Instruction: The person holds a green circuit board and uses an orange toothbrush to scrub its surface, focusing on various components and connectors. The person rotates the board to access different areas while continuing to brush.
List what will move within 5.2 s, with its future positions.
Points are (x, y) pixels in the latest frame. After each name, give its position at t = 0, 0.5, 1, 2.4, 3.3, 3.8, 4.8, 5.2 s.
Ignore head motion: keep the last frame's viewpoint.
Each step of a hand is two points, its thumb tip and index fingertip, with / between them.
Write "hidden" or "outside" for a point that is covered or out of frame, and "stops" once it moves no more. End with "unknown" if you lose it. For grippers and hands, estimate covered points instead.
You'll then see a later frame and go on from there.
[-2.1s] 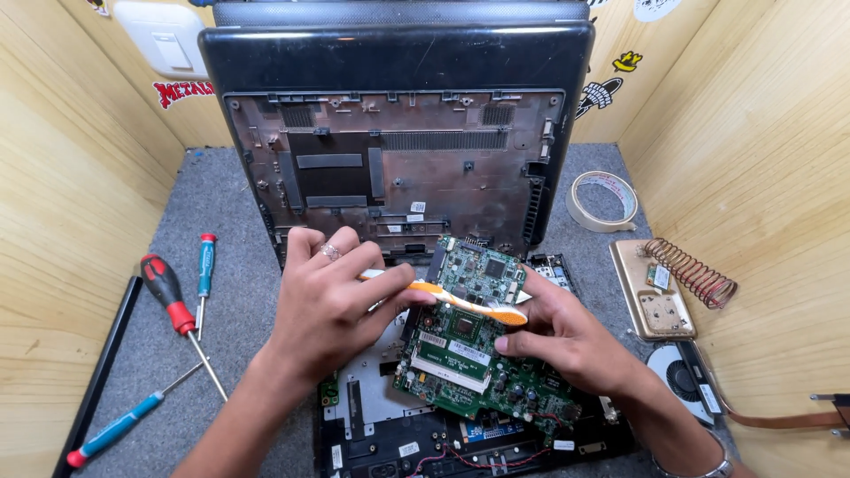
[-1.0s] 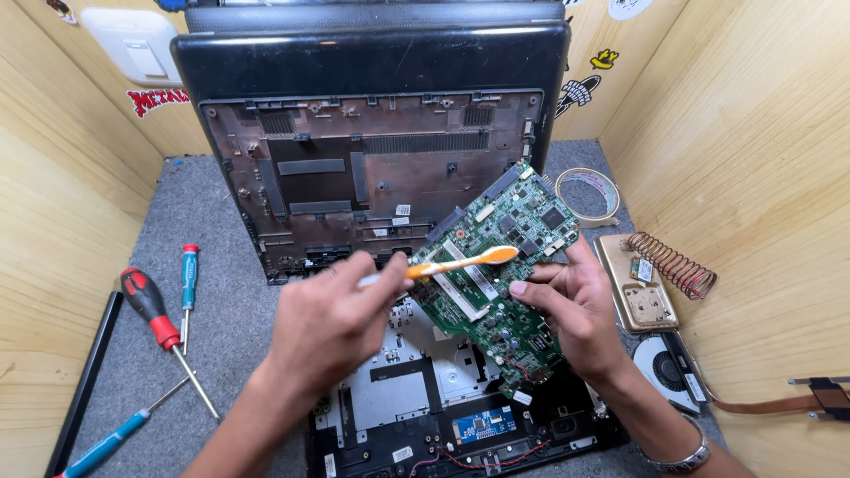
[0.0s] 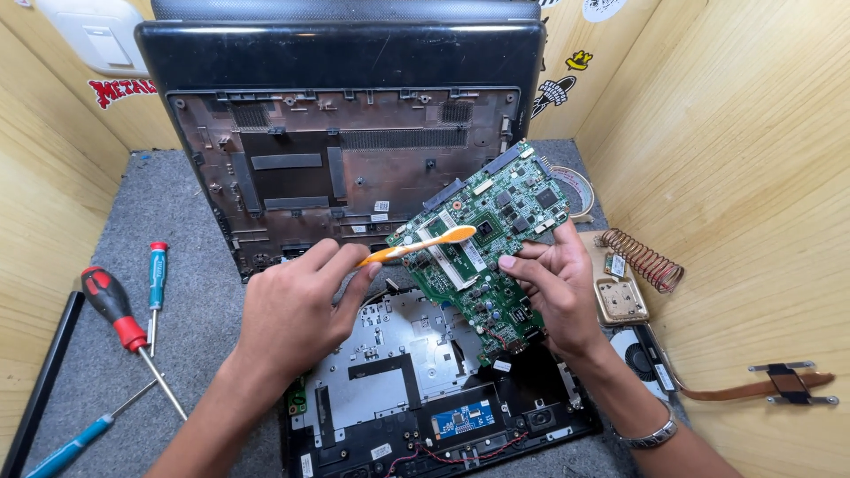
green circuit board: (489, 248) (495, 230) (467, 252) (498, 237) (507, 238) (504, 241) (500, 241) (488, 248)
orange and white toothbrush: (398, 251) (413, 265) (332, 235) (396, 246) (406, 284) (369, 241) (328, 210) (404, 260)
left hand: (368, 267)/(369, 260) (364, 283)/(383, 271) (372, 266)/(356, 278) (363, 268)/(377, 261) (353, 298)/(384, 300) (328, 258)/(342, 268) (315, 243)/(329, 225) (363, 283)/(380, 282)
right hand: (509, 263)/(529, 199) (520, 248)/(531, 217) (496, 269)/(506, 221) (524, 249)/(540, 256) (516, 250)/(519, 211) (510, 255)/(511, 215) (516, 252)/(519, 211) (526, 250)/(526, 268)

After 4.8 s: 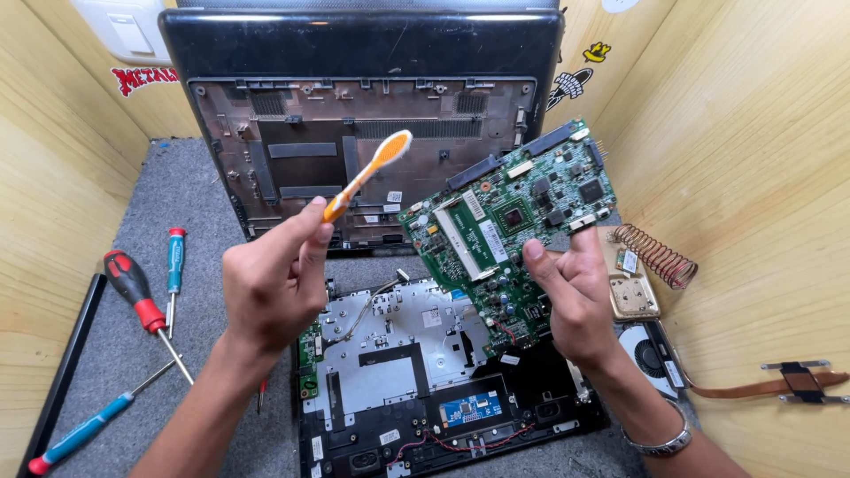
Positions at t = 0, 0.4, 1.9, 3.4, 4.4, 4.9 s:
green circuit board: (511, 234) (498, 241) (477, 258) (434, 336) (446, 299) (447, 295)
orange and white toothbrush: (343, 199) (415, 250) (413, 254) (366, 233) (393, 260) (384, 254)
left hand: (329, 231)/(343, 213) (374, 272)/(392, 272) (361, 261)/(385, 249) (339, 229)/(340, 237) (367, 260)/(368, 248) (355, 249)/(358, 246)
right hand: (527, 244)/(531, 204) (537, 243)/(536, 262) (512, 264)/(500, 269) (462, 311)/(493, 324) (476, 294)/(499, 308) (477, 285)/(465, 284)

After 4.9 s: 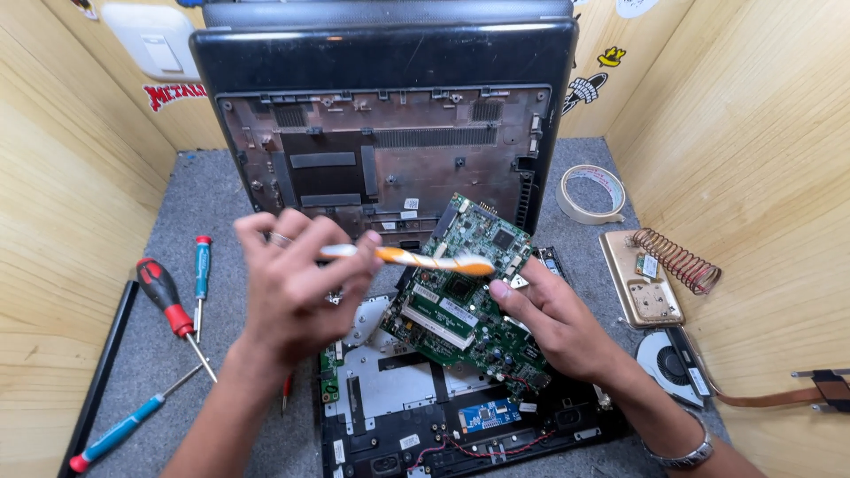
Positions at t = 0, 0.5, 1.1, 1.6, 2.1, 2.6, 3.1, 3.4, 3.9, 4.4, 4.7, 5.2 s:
green circuit board: (466, 299) (472, 288) (499, 246) (507, 241) (510, 241) (514, 243) (524, 242) (517, 246) stops
orange and white toothbrush: (405, 258) (383, 228) (416, 262) (415, 251) (422, 265) (411, 246) (432, 268) (396, 239) (405, 249) (405, 248) (406, 250) (415, 258)
left hand: (376, 253)/(380, 250) (349, 233)/(358, 223) (399, 268)/(397, 266) (396, 264)/(396, 253) (394, 267)/(400, 259) (367, 251)/(397, 239) (388, 268)/(420, 258) (356, 246)/(384, 228) (366, 254)/(393, 240) (367, 247)/(396, 234) (363, 253)/(394, 238) (368, 259)/(403, 250)
right hand: (496, 289)/(484, 288) (508, 280)/(490, 262) (538, 251)/(525, 230) (535, 251)/(531, 231) (549, 241)/(550, 249) (548, 247)/(547, 262) (551, 238)/(549, 255) (548, 245)/(541, 253) (549, 250)/(539, 254) (551, 249)/(539, 255) (550, 251)/(539, 248) (554, 251)/(544, 262)

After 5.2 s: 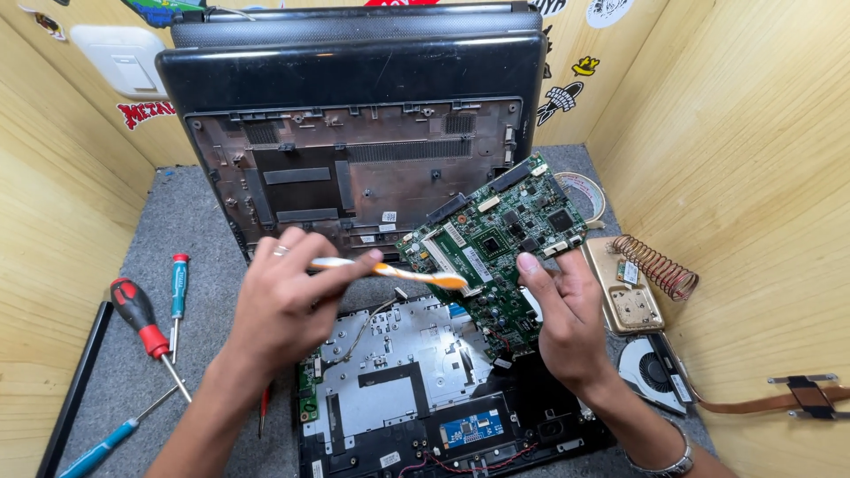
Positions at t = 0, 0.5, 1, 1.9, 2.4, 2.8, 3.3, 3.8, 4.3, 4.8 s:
green circuit board: (494, 256) (504, 249) (497, 254) (482, 263) (472, 270) (469, 273) (468, 277) (438, 316) (435, 338) (432, 342)
orange and white toothbrush: (389, 271) (391, 274) (366, 244) (433, 289) (399, 259) (426, 282) (418, 274) (364, 255) stops
left hand: (341, 273)/(376, 263) (345, 272)/(380, 256) (323, 246)/(353, 229) (374, 316)/(416, 283) (350, 286)/(380, 251) (366, 313)/(410, 277) (365, 303)/(401, 268) (285, 267)/(352, 238) (295, 261)/(345, 238) (292, 256)/(347, 238)
right hand: (528, 259)/(519, 270) (538, 255)/(541, 285) (531, 253)/(523, 259) (521, 260)/(521, 277) (518, 266)/(521, 289) (518, 267)/(517, 290) (511, 269)/(517, 290) (477, 291)/(489, 315) (465, 305)/(478, 331) (459, 307)/(468, 331)

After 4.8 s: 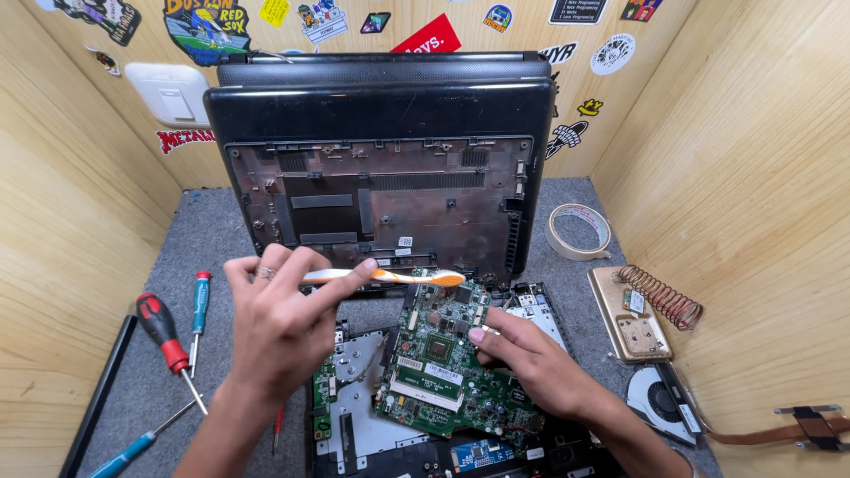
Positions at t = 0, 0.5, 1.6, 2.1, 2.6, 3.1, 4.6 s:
green circuit board: (449, 365) (459, 348) (462, 348) (460, 354) (458, 366) (477, 308) (539, 280)
orange and white toothbrush: (384, 276) (382, 271) (368, 270) (323, 230) (379, 274) (389, 303) (421, 291)
left hand: (321, 279)/(374, 263) (348, 278)/(368, 259) (329, 273)/(359, 260) (294, 249)/(306, 223) (340, 279)/(370, 264) (402, 340)/(403, 318) (386, 319)/(411, 292)
right hand: (475, 331)/(483, 355) (490, 320)/(504, 345) (492, 318)/(505, 343) (492, 320)/(494, 343) (489, 331)/(502, 354) (518, 292)/(523, 309) (559, 269)/(597, 325)

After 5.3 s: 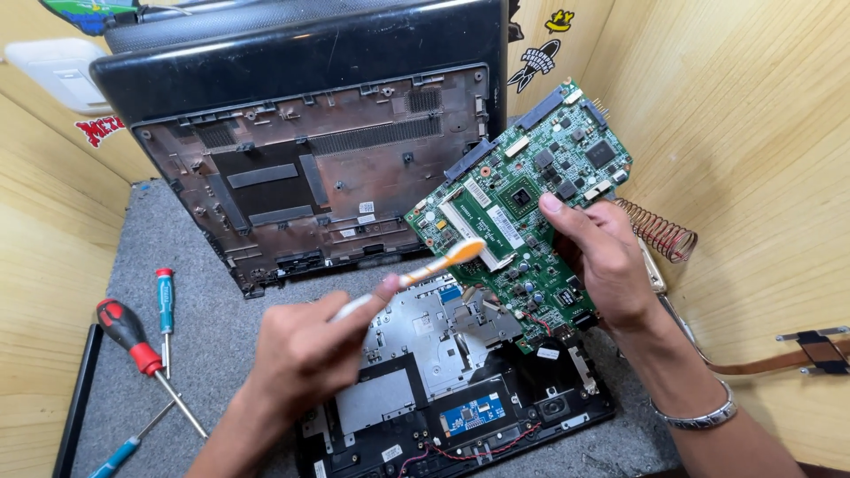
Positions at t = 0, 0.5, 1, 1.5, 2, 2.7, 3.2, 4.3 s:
green circuit board: (525, 214) (519, 224) (519, 226) (523, 224) (530, 204) (532, 204) (530, 209) (506, 267)
orange and white toothbrush: (406, 280) (387, 261) (390, 262) (392, 262) (444, 311) (457, 323) (442, 313) (426, 334)
left hand: (344, 311)/(391, 282) (334, 297)/(372, 264) (353, 292)/(378, 263) (349, 292)/(379, 261) (378, 335)/(431, 312) (399, 348)/(444, 327) (394, 334)/(429, 315) (384, 342)/(420, 325)
right hand: (544, 200)/(592, 252) (530, 219)/(575, 258) (526, 222)/(499, 209) (530, 220)/(557, 257) (557, 190)/(596, 245) (563, 190)/(593, 228) (554, 191)/(602, 233) (516, 254)/(585, 268)

